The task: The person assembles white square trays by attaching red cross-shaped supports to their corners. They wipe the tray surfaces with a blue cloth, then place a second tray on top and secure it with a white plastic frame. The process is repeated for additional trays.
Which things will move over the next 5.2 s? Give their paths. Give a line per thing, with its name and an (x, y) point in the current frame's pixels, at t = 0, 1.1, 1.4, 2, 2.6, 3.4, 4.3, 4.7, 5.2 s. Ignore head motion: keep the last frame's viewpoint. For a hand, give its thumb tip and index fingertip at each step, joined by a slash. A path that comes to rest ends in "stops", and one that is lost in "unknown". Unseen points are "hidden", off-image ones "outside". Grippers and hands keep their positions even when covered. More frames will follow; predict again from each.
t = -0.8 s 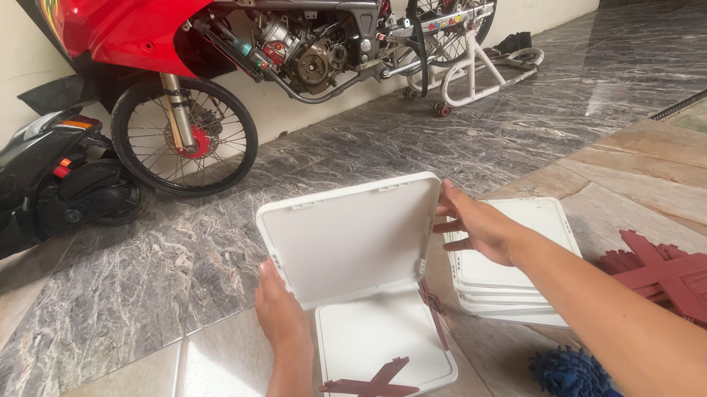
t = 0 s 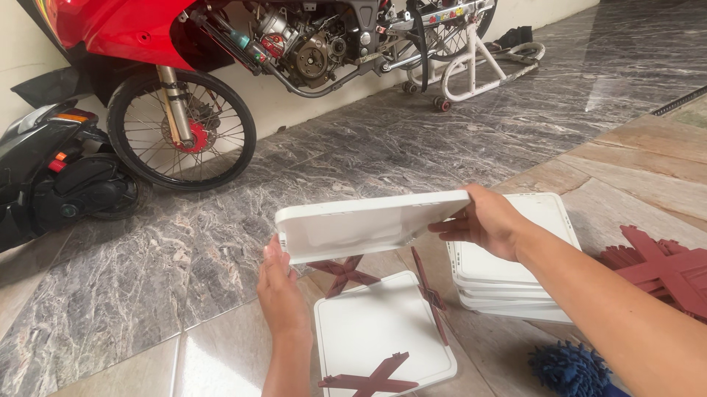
white square plastic tray: (370, 226) (391, 244) (391, 247) (394, 236) (373, 226) (364, 219) (343, 213) (339, 234) (339, 231)
left hand: (264, 250)/(276, 236) (287, 249)/(306, 234) (283, 252)/(303, 236) (278, 246)/(294, 234) (276, 251)/(286, 239) (278, 262)/(284, 246) (281, 283)/(286, 275) (263, 281)/(268, 273) (265, 278)/(270, 266)
right hand: (464, 189)/(435, 206) (471, 244)/(448, 232) (472, 245)/(446, 232) (466, 229)/(443, 222) (458, 181)/(444, 202) (440, 195)/(434, 196) (428, 204)/(418, 209) (426, 239)/(423, 241) (420, 252)/(414, 242)

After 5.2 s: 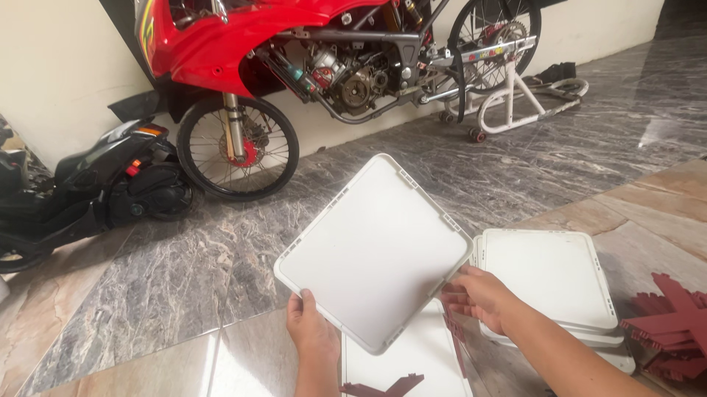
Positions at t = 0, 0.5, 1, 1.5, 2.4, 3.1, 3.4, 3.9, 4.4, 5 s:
white square plastic tray: (374, 254) (380, 261) (394, 254) (402, 267) (399, 266) (393, 285) (398, 300) (404, 321) stops
left hand: (303, 292)/(308, 281) (313, 288)/(317, 277) (314, 272)/(315, 258) (324, 280)/(317, 261) (321, 279)/(315, 262) (322, 297)/(319, 281) (324, 319)/(322, 299) (333, 355)/(333, 344) (336, 356)/(340, 363) (333, 357)/(340, 367)
right hand: (454, 281)/(448, 270) (488, 248)/(467, 253) (490, 218)/(469, 235) (476, 251)/(461, 249) (466, 247)/(455, 247) (470, 271)/(458, 278) (469, 302)/(455, 296) (475, 326)/(469, 313) stops

